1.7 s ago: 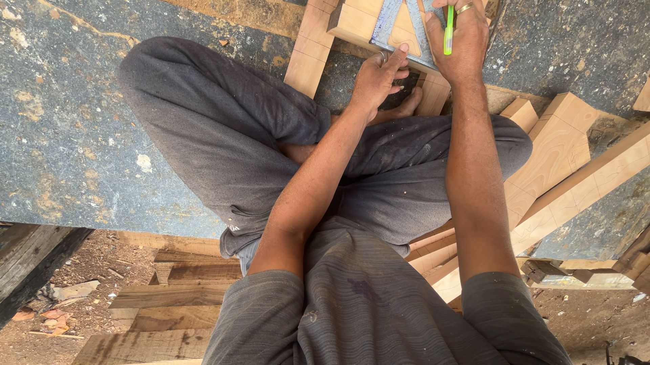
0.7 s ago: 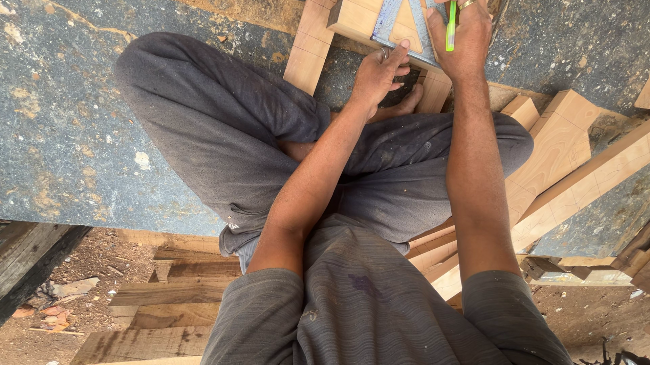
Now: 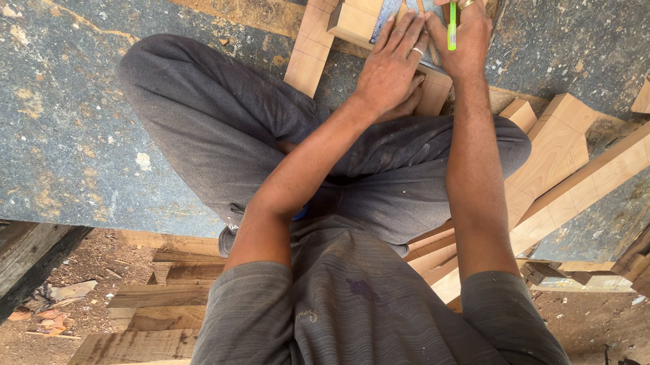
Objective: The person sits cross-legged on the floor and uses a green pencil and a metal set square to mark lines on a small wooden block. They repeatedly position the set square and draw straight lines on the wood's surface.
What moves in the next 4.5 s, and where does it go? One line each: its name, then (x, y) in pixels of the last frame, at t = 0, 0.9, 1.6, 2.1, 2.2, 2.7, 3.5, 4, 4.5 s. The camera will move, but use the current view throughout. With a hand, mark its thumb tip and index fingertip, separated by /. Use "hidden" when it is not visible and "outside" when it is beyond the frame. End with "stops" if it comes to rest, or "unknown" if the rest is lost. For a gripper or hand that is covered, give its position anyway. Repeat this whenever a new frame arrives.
green pencil: (452, 24) (395, 7) (378, 10) (375, 21) (375, 23) (372, 33) (440, 55) (430, 53) (431, 53)
metal triangular set square: (406, 22) (415, 35) (413, 34) (414, 32) (414, 30) (411, 17) (401, 17) (387, 17) (387, 19)
left hand: (423, 76)/(427, 31) (422, 66)/(423, 35) (418, 64)/(417, 33) (425, 70)/(423, 30) (425, 70)/(423, 30) (420, 60)/(420, 47) (402, 46)/(407, 29) (391, 36)/(396, 19) (390, 36)/(395, 18)
right hand: (432, 16)/(445, 4) (415, 3)/(408, 1) (371, 11)/(387, 10) unknown

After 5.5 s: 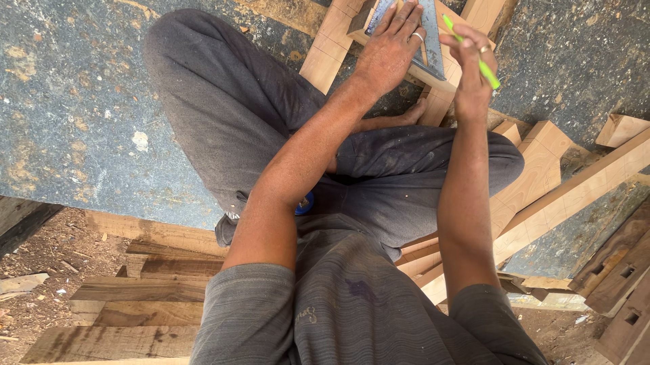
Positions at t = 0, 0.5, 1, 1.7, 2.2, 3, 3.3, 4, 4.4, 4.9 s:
green pencil: (471, 53) (389, 5) (376, 10) (377, 16) (378, 21) (395, 2) (532, 65) (569, 95) (517, 95) (509, 78)
metal triangular set square: (411, 33) (416, 35) (412, 33) (411, 28) (410, 28) (399, 25) (403, 31) outside (112, 23) (174, 37)
left hand: (408, 46)/(420, 29) (406, 51)/(413, 36) (406, 48)/(412, 34) (409, 48)/(417, 29) (406, 51)/(405, 46) (402, 57)/(408, 38) (406, 72)/(418, 50) outside (90, 73)/(117, 89) (364, 65)/(352, 62)
right hand: (467, 37)/(453, 30) outside/(390, 10) outside/(381, 1) outside (372, 14)/(390, 14) (373, 19)/(381, 18) (521, 47)/(517, 41) (568, 67)/(554, 62) (517, 70)/(507, 77) (503, 55)/(506, 59)

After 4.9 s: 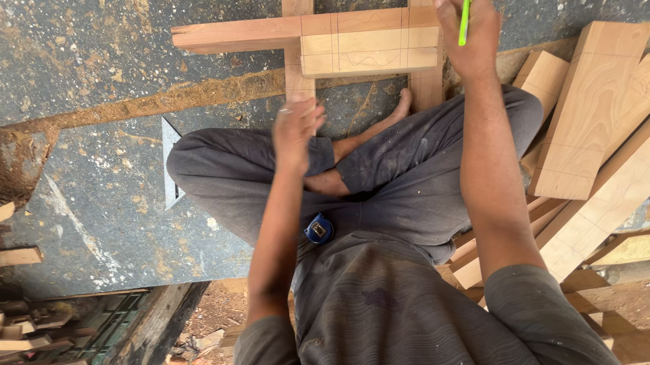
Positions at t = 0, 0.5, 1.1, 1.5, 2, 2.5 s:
green pencil: (465, 19) outside outside outside (446, 20) (439, 22)
small pale wooden block: (370, 63) (381, 57) (375, 30) (381, 17) stops
left hand: (304, 101)/(307, 96) (375, 50)/(373, 58) (405, 64)/(330, 22) (387, 59)/outside (250, 61)/(215, 43) (184, 193)/(184, 207)
right hand: (442, 4)/(451, 3) (428, 7)/outside outside outside (427, 15)/(419, 15) (416, 21)/(413, 19)

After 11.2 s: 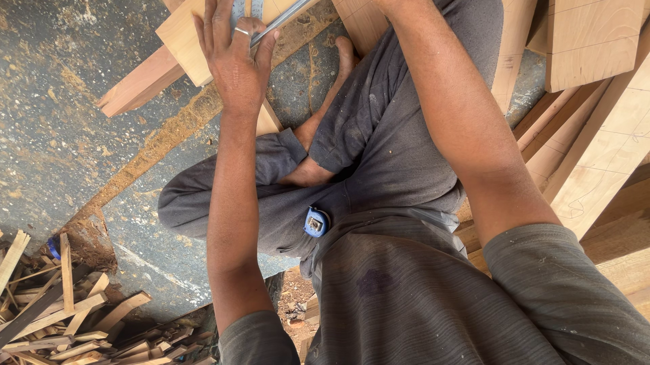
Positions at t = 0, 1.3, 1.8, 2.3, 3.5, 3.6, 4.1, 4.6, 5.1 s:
green pencil: hidden hidden hidden hidden (291, 3) (290, 2) (281, 8) (181, 41) (192, 47)
metal triangular set square: (259, 15) (252, 23) (253, 21) (245, 47) (233, 23) (233, 22) (224, 25) (234, 22) (233, 21)
left hand: (279, 33)/(262, 30) (275, 37)/(257, 31) (269, 36)/(251, 27) (270, 65)/(276, 65) (252, 40)/(281, 38) (252, 38)/(280, 37) (244, 43)/(262, 37) (244, 37)/(261, 38) (247, 35)/(260, 38)

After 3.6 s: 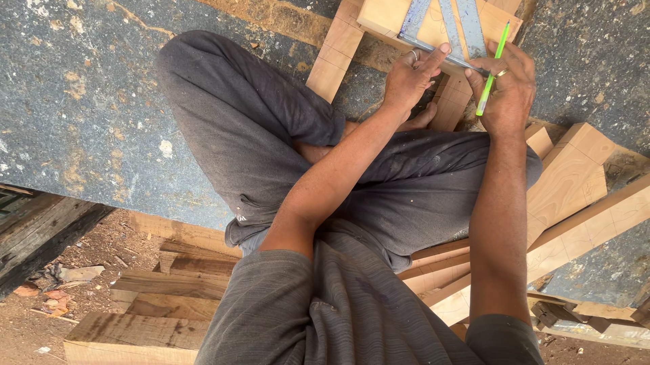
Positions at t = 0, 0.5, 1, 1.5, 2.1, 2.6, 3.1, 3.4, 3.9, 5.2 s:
green pencil: (493, 68) (498, 66) (452, 1) (420, 4) (419, 4) (412, 6) outside outside (465, 61) (574, 95)
metal triangular set square: (444, 27) (442, 22) (436, 26) (438, 25) (439, 29) (439, 29) (435, 25) (434, 22) (444, 22) (589, 70)
left hand: (447, 51)/(435, 66) (442, 47)/(423, 52) (438, 42)/(424, 52) (439, 43)/(427, 51) (439, 44)/(427, 53) (440, 46)/(426, 53) (438, 51)/(425, 52) (439, 52)/(426, 55) (376, 31)/(368, 37) (476, 83)/(478, 59)
right hand: (468, 75)/(477, 66) (475, 66)/(482, 57) (428, 7)/(422, 6) (408, 6)/(426, 13) (409, 10)/(424, 13) outside (409, 6)/(419, 1) (435, 5)/outside (445, 69)/(460, 57) (577, 62)/(586, 67)

